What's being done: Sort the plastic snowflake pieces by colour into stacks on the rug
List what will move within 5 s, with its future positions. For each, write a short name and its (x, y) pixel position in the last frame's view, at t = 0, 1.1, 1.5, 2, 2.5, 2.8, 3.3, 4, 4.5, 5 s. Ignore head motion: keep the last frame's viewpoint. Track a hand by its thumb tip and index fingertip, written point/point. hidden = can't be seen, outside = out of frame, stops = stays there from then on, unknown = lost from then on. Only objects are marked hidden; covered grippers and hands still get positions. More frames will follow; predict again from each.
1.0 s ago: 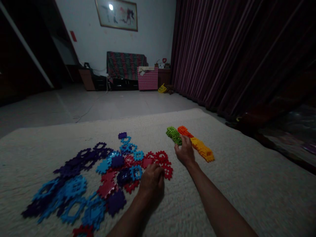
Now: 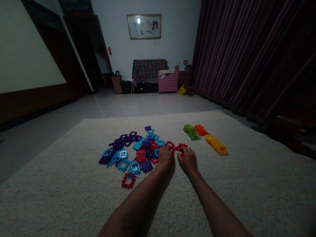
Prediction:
purple solid snowflake piece: (146, 144) (141, 144) (139, 144) (135, 145) (130, 147) stops
bunch of red snowflake pieces: (154, 145) (154, 145) (154, 145) (154, 145) (153, 145) (155, 145) (156, 146) (176, 147) stops
left hand: (173, 154)/(174, 152) (150, 143)/(150, 140) (138, 141)/(139, 138) (140, 144)/(142, 141) (145, 146)/(148, 140) (151, 142)/(152, 138) (156, 146)/(155, 141) (173, 143)/(169, 136) (167, 145)/(170, 140) (139, 161)/(144, 148)

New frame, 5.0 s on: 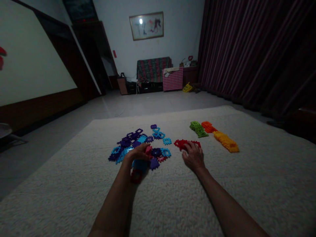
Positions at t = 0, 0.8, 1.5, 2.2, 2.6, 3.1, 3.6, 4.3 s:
dark purple cut-out snowflake piece: (157, 152) (157, 152) (157, 152) (158, 150) (154, 146) stops
light blue snowflake piece: (165, 153) (165, 153) (165, 153) (165, 153) (165, 153) (165, 153) (170, 152) (176, 150)
red solid snowflake piece: (148, 152) (169, 148) (188, 144) (183, 143) hidden hidden hidden hidden
red cut-out snowflake piece: (161, 159) (161, 159) (161, 159) (161, 159) (161, 159) (163, 154) (178, 146) (179, 143)
right hand: (185, 151)/(184, 145) (185, 151)/(184, 146) (192, 147)/(192, 139) (186, 148)/(185, 142) (186, 148)/(185, 142) (186, 148)/(185, 143) (194, 143)/(191, 140) (182, 150)/(181, 146)

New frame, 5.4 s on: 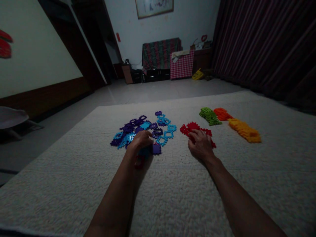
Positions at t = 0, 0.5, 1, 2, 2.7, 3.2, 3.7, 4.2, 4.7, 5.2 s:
red open-frame snowflake piece: (140, 163) (140, 163) (140, 163) hidden hidden (171, 136) (188, 141) stops
left hand: (151, 140)/(153, 137) (149, 150)/(151, 150) (153, 137)/(153, 137) (154, 136)/(157, 135) (139, 158)/(141, 147) (174, 136)/(174, 130) (193, 122)/(190, 120) (200, 129)/(202, 129) (187, 121)/(189, 122) (188, 121)/(191, 119)
right hand: (190, 140)/(188, 135) (190, 140)/(188, 135) (192, 138)/(189, 132) (184, 142)/(184, 138) (183, 144)/(183, 139) (194, 142)/(190, 132) (204, 135)/(210, 128) (208, 135)/(210, 130) (218, 134)/(217, 131) (213, 133)/(207, 127)

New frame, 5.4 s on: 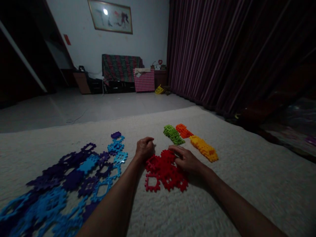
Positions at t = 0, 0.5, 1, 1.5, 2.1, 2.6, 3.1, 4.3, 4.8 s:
red solid snowflake piece: hidden (166, 155) (169, 154) (182, 152) (181, 154) (169, 151) (175, 148) hidden (184, 152)
left hand: (150, 142)/(153, 139) (151, 142)/(155, 140) (153, 143)/(156, 141) (153, 143)/(156, 141) (152, 143)/(155, 140) (143, 135)/(142, 132) (143, 135)/(142, 132) (147, 136)/(146, 134) (148, 138)/(148, 134)
right hand: (176, 159)/(167, 150) (171, 159)/(167, 154) (173, 158)/(168, 149) (185, 155)/(178, 145) (178, 154)/(180, 151) (164, 152)/(165, 147) (171, 149)/(171, 140) (177, 155)/(172, 149) (165, 161)/(161, 153)

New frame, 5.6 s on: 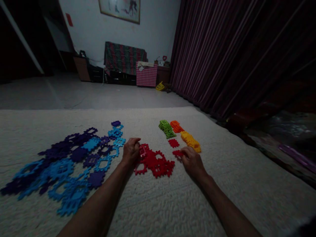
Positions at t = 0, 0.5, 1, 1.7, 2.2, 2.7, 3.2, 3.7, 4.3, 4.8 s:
red window snowflake piece: (178, 154) (179, 154) (174, 142) (174, 142) (174, 143) (174, 143) hidden hidden hidden hidden
red snowflake piece: hidden hidden hidden (158, 169) (161, 167) (165, 162) (174, 140) stops
right hand: (184, 155)/(179, 153) (177, 156)/(178, 150) (172, 142)/(173, 139) (173, 142)/(174, 139) (163, 172)/(155, 158) (163, 167)/(158, 156) (172, 143)/(175, 139) (172, 142)/(175, 140) (172, 143)/(175, 137) (153, 161)/(153, 153)

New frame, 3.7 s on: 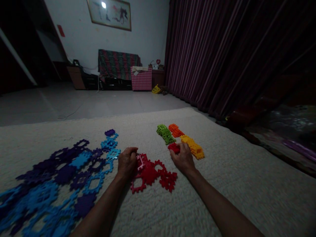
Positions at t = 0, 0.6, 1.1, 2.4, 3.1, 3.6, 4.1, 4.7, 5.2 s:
red solid snowflake piece: (149, 173) (149, 173) (149, 172) (174, 146) (173, 147) (173, 147) (173, 147) (173, 147) hidden
red cut-out snowflake piece: hidden hidden hidden hidden hidden (150, 159) (155, 156) (155, 154) (174, 145)
right hand: (172, 149)/(175, 146) (172, 150)/(174, 142) (152, 174)/(151, 166) (171, 148)/(174, 143) (144, 177)/(137, 163) (151, 164)/(146, 155) (157, 159)/(154, 150) (154, 156)/(156, 150) (173, 147)/(175, 143)

